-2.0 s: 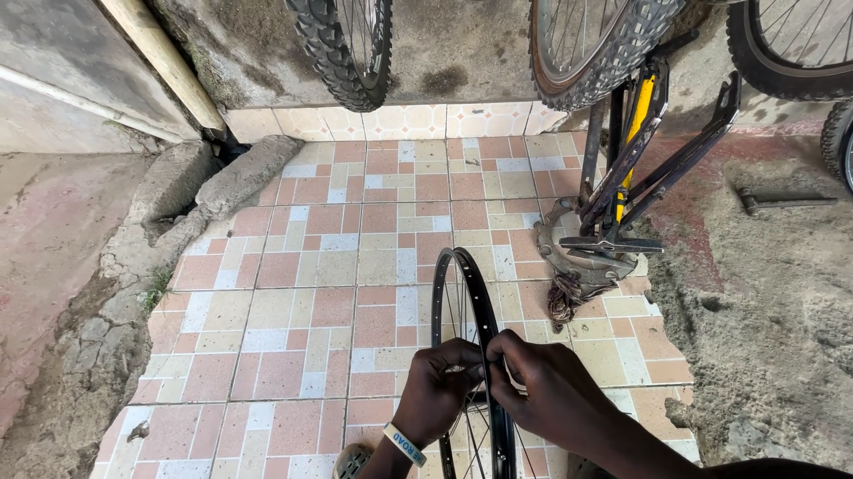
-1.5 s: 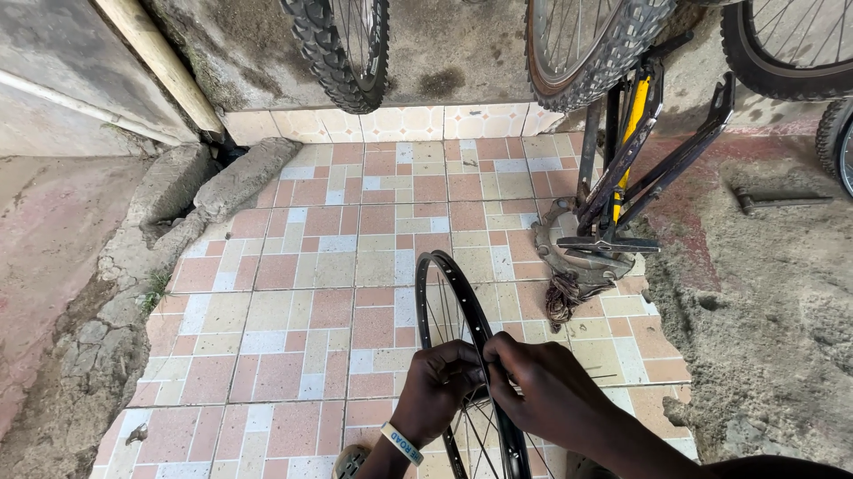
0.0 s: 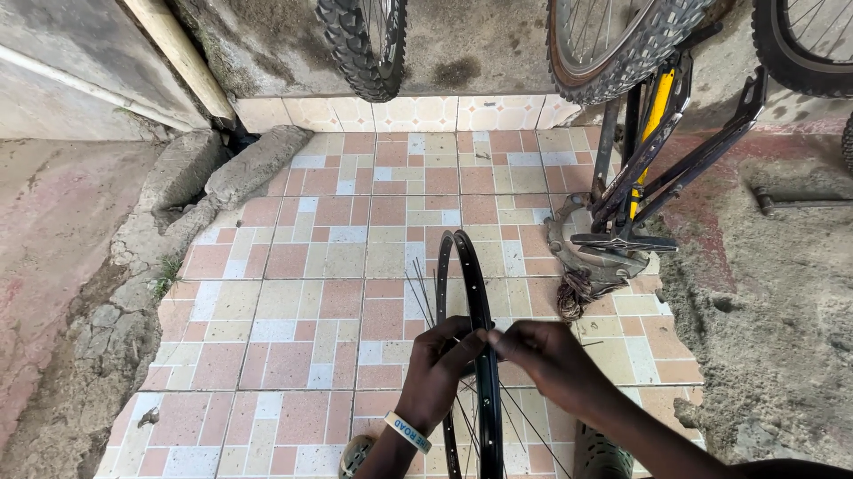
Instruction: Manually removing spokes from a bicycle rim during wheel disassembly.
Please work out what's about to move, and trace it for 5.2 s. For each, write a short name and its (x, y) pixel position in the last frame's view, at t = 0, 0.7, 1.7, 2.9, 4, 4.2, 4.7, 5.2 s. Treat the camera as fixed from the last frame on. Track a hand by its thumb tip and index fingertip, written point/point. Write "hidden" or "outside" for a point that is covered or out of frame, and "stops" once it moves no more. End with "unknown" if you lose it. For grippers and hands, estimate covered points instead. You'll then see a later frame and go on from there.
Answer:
black bicycle rim with spokes: (471, 357) (489, 346) stops
left hand: (485, 333)/(490, 340) (503, 364)/(508, 355) (496, 361)/(504, 354) (484, 380)/(488, 372) (494, 373)/(499, 373) (479, 375)/(488, 375) (498, 372)/(502, 373) (500, 377)/(509, 365)
right hand: (492, 336)/(518, 363) (506, 324)/(536, 347) (505, 373)/(508, 363) (501, 374)/(500, 370) (502, 375)/(500, 369) (494, 377)/(495, 370) (506, 375)/(507, 378) (504, 376)/(504, 374)

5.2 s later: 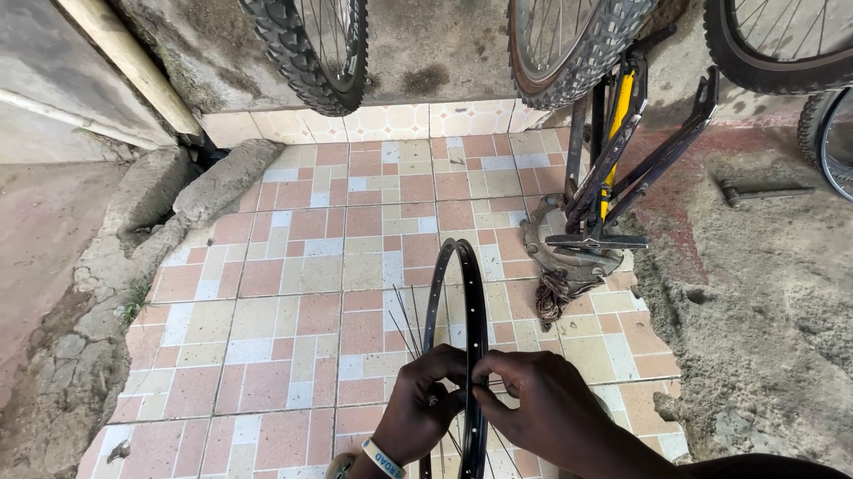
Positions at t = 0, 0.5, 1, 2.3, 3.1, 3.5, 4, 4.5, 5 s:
left hand: (473, 392)/(481, 380) (474, 398)/(470, 399) (473, 396)/(472, 397) (470, 398)/(461, 400) (474, 400)/(478, 396) (470, 400)/(448, 398) (464, 396)/(460, 394) (454, 394)/(454, 392) (468, 385)/(468, 386)
right hand: (476, 392)/(476, 390) (474, 402)/(473, 393) (481, 408)/(470, 383) (480, 407)/(474, 386) (483, 405)/(479, 384) (484, 399)/(480, 381) (475, 405)/(471, 383) (474, 400)/(474, 389) (483, 390)/(484, 392)

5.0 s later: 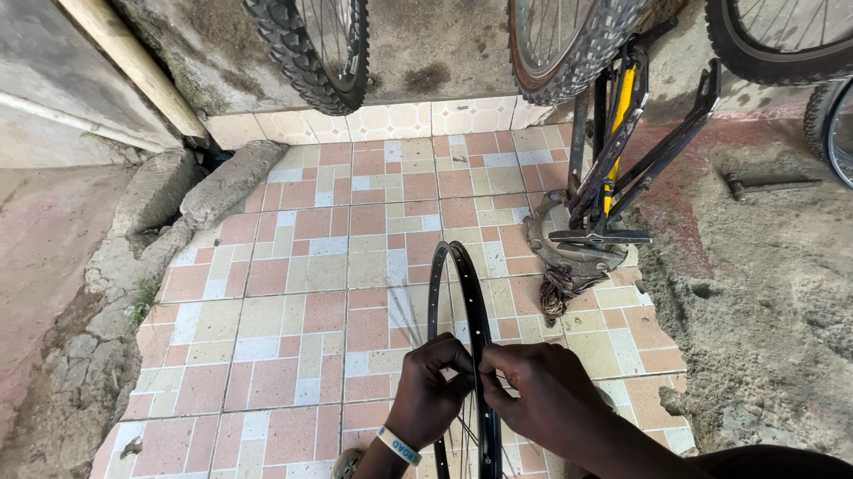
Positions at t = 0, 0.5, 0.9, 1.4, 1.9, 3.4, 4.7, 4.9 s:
left hand: (471, 377)/(471, 378) (476, 375)/(477, 379) (472, 380)/(464, 378) (463, 384)/(459, 387) (473, 376)/(476, 373) (500, 404)/(506, 410) (485, 394)/(474, 388) (481, 395)/(476, 388)
right hand: (486, 382)/(487, 383) (489, 381)/(488, 382) (479, 380)/(476, 366) (481, 386)/(478, 380) (483, 378)/(484, 375) (497, 317)/(518, 344) (479, 385)/(479, 383) (476, 389)/(474, 383)

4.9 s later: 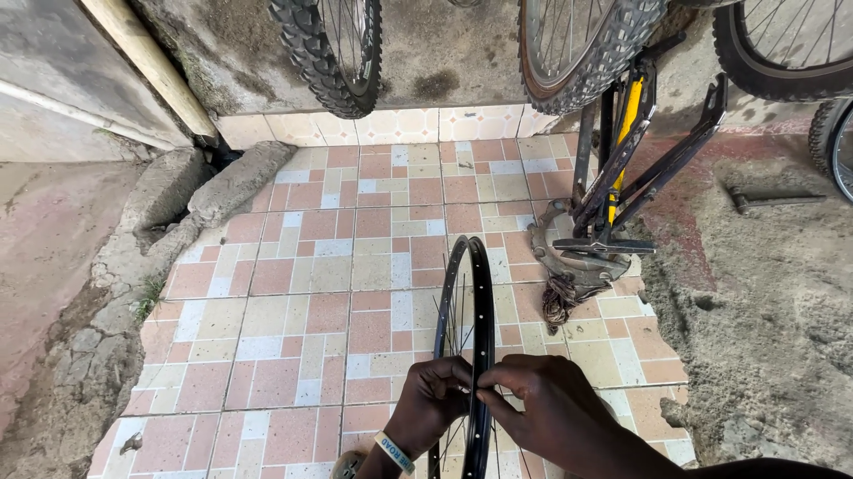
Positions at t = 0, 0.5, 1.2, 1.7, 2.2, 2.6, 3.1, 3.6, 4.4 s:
left hand: (483, 400)/(479, 393) (479, 397)/(476, 392) (477, 398)/(468, 393) (490, 395)/(468, 395) (487, 397)/(467, 400) (486, 401)/(494, 396) (490, 401)/(484, 391) (485, 394)/(483, 378) (488, 371)/(487, 383)
right hand: (480, 393)/(478, 388) (482, 390)/(478, 379) (482, 398)/(475, 384) (487, 404)/(480, 392) (492, 401)/(498, 400) (492, 404)/(498, 406) (487, 404)/(487, 396) (492, 396)/(491, 383) (488, 390)/(492, 379)

